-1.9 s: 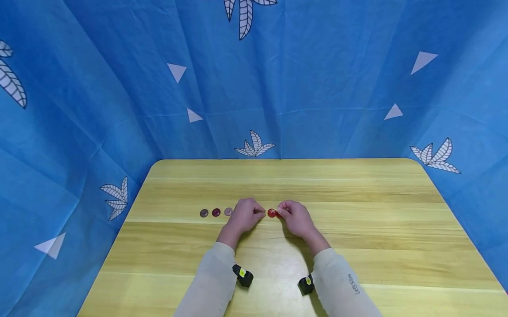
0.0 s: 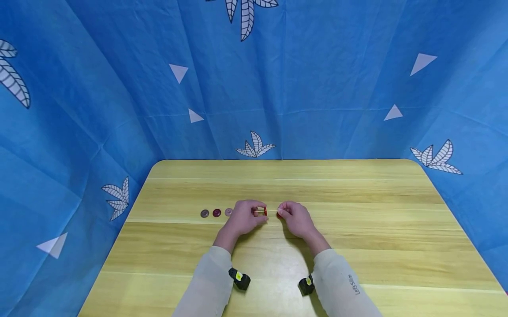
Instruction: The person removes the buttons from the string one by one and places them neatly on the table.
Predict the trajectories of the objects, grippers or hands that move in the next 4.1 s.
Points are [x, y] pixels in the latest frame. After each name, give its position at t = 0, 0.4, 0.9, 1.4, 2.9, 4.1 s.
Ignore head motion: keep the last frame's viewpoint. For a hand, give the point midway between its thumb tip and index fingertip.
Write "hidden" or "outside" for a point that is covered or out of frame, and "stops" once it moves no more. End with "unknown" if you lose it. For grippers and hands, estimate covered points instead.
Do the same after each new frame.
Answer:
red button: [265, 210] [261, 210] [254, 206] [244, 204] [223, 206] [226, 221]
yellow string: [268, 210] [268, 210] [265, 209] [261, 208] [255, 212] [254, 211]
left hand: [268, 210] [265, 209] [257, 207] [248, 205] [230, 207] [231, 223]

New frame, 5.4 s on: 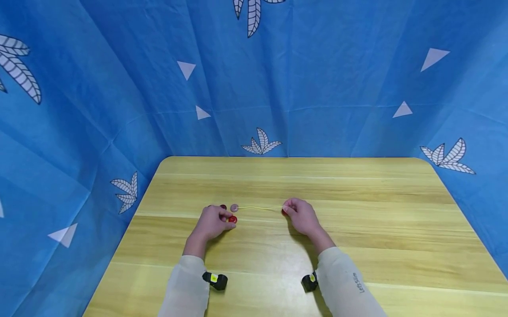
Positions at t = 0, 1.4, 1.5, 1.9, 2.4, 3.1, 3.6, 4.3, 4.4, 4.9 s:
yellow string: [260, 209] [269, 210] [271, 209] [275, 209] [280, 207] [281, 208] [278, 205] [276, 204] stops
left hand: [236, 220] [257, 199] [260, 199] [272, 204] [281, 208] [282, 207] [280, 204] [275, 201] stops

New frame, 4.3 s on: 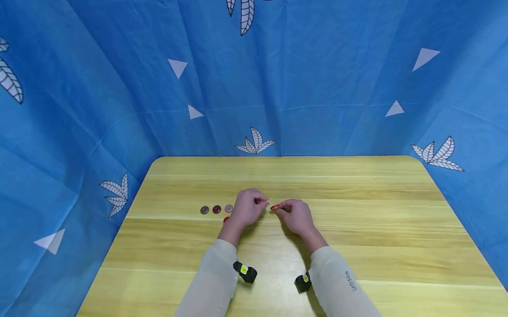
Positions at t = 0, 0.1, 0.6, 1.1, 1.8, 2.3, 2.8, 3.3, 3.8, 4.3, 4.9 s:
red button: [275, 207] [275, 207] [274, 208] [273, 208] [274, 208] [273, 207] [270, 207] [263, 203] [254, 201] [246, 200] [234, 199]
yellow string: [271, 203] [270, 203] [270, 207] [269, 206] [270, 207] [268, 207] [266, 208] [269, 206] [266, 204] [262, 204] [257, 203]
left hand: [270, 201] [269, 201] [269, 203] [268, 205] [270, 202] [277, 206] [275, 208] [267, 204] [258, 202] [251, 202] [239, 200]

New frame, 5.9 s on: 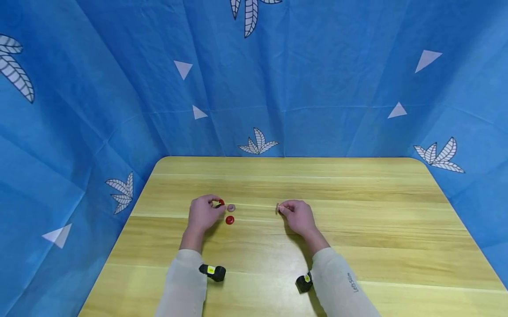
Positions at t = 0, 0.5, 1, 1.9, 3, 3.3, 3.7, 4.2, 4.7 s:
red button: [221, 202] [215, 204] [213, 210] [217, 218] hidden hidden hidden hidden [217, 219]
yellow string: [251, 205] [249, 206] [257, 207] [256, 206] [257, 206] [257, 207] [258, 207] [265, 211] [269, 211]
left hand: [227, 203] [221, 206] [218, 212] [221, 218] [229, 208] [236, 203] [245, 199] [258, 201] [269, 205]

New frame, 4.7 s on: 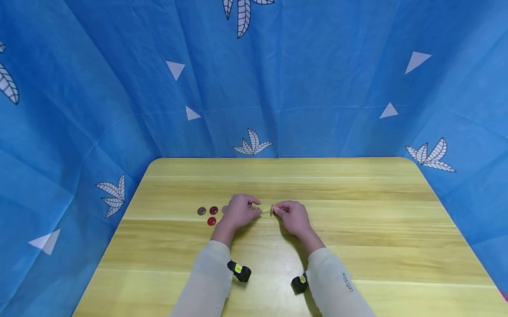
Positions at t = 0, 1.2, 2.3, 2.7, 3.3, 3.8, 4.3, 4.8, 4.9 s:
pale pinkish button: [271, 210] [271, 209] [268, 208] [261, 207] [250, 205] [242, 205] [235, 204] [226, 204] [225, 204]
yellow string: [264, 211] [266, 208] [271, 208] [268, 209] [262, 208] [257, 207] [254, 207] stops
left hand: [263, 206] [267, 207] [273, 210] [266, 210] [254, 208] [247, 207] [239, 206] [232, 207] [231, 207]

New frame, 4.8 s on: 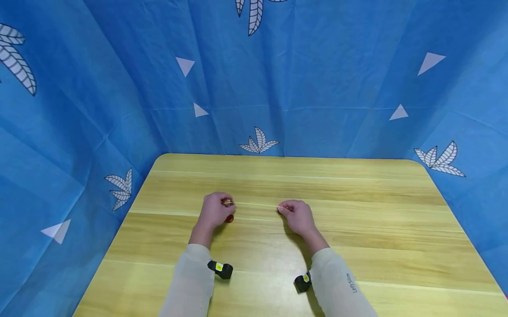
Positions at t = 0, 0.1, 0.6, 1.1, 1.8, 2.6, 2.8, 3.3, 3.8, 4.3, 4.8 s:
pale pinkish button: [232, 202] [231, 202] [223, 202] [216, 204] [207, 209] [204, 216] stops
yellow string: [256, 205] [255, 205] [253, 205] [250, 206] [250, 209] [249, 208] [249, 208] [249, 209] [250, 209] [255, 209] [268, 208]
left hand: [237, 204] [236, 204] [230, 205] [223, 204] [212, 210] [208, 216] [209, 216] [209, 215] [216, 203] [240, 195] [262, 196]

